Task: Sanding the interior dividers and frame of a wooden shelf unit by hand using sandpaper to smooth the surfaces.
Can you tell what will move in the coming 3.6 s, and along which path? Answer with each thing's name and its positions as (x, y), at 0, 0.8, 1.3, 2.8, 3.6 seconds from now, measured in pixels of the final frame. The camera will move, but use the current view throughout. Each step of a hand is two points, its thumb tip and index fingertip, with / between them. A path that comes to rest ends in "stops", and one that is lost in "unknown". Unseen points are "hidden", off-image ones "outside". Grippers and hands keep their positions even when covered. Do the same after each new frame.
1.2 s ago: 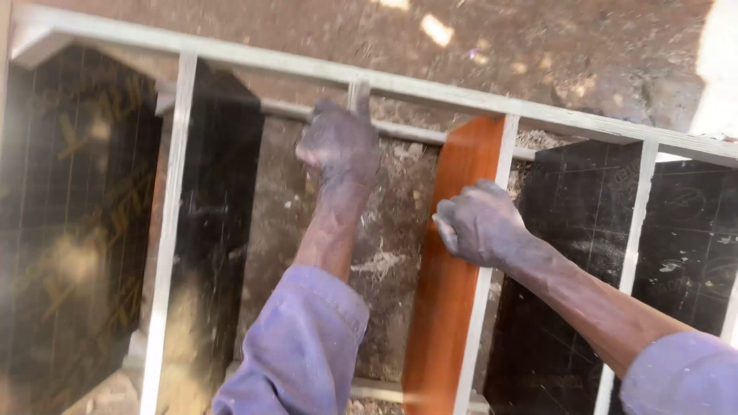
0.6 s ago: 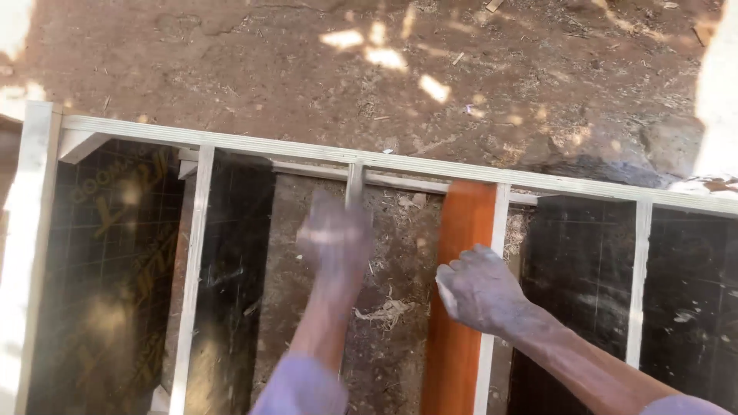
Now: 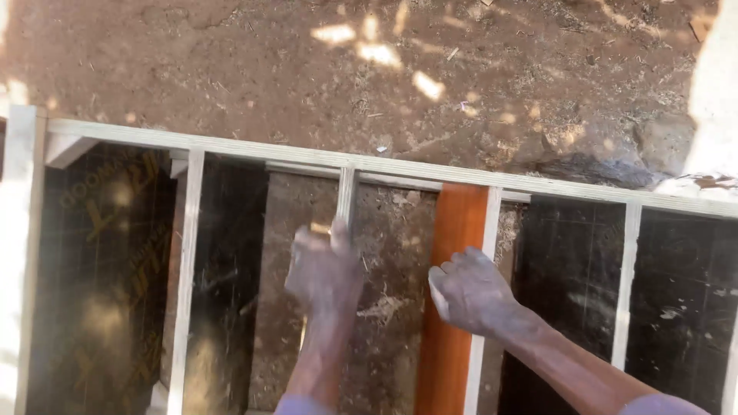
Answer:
small grey piece of sandpaper: (340, 231) (340, 212) (333, 160) (283, 363) hidden
left hand: (336, 228)/(308, 246) (342, 210)/(335, 227) (352, 167)/(323, 191) (284, 346)/(285, 352) outside

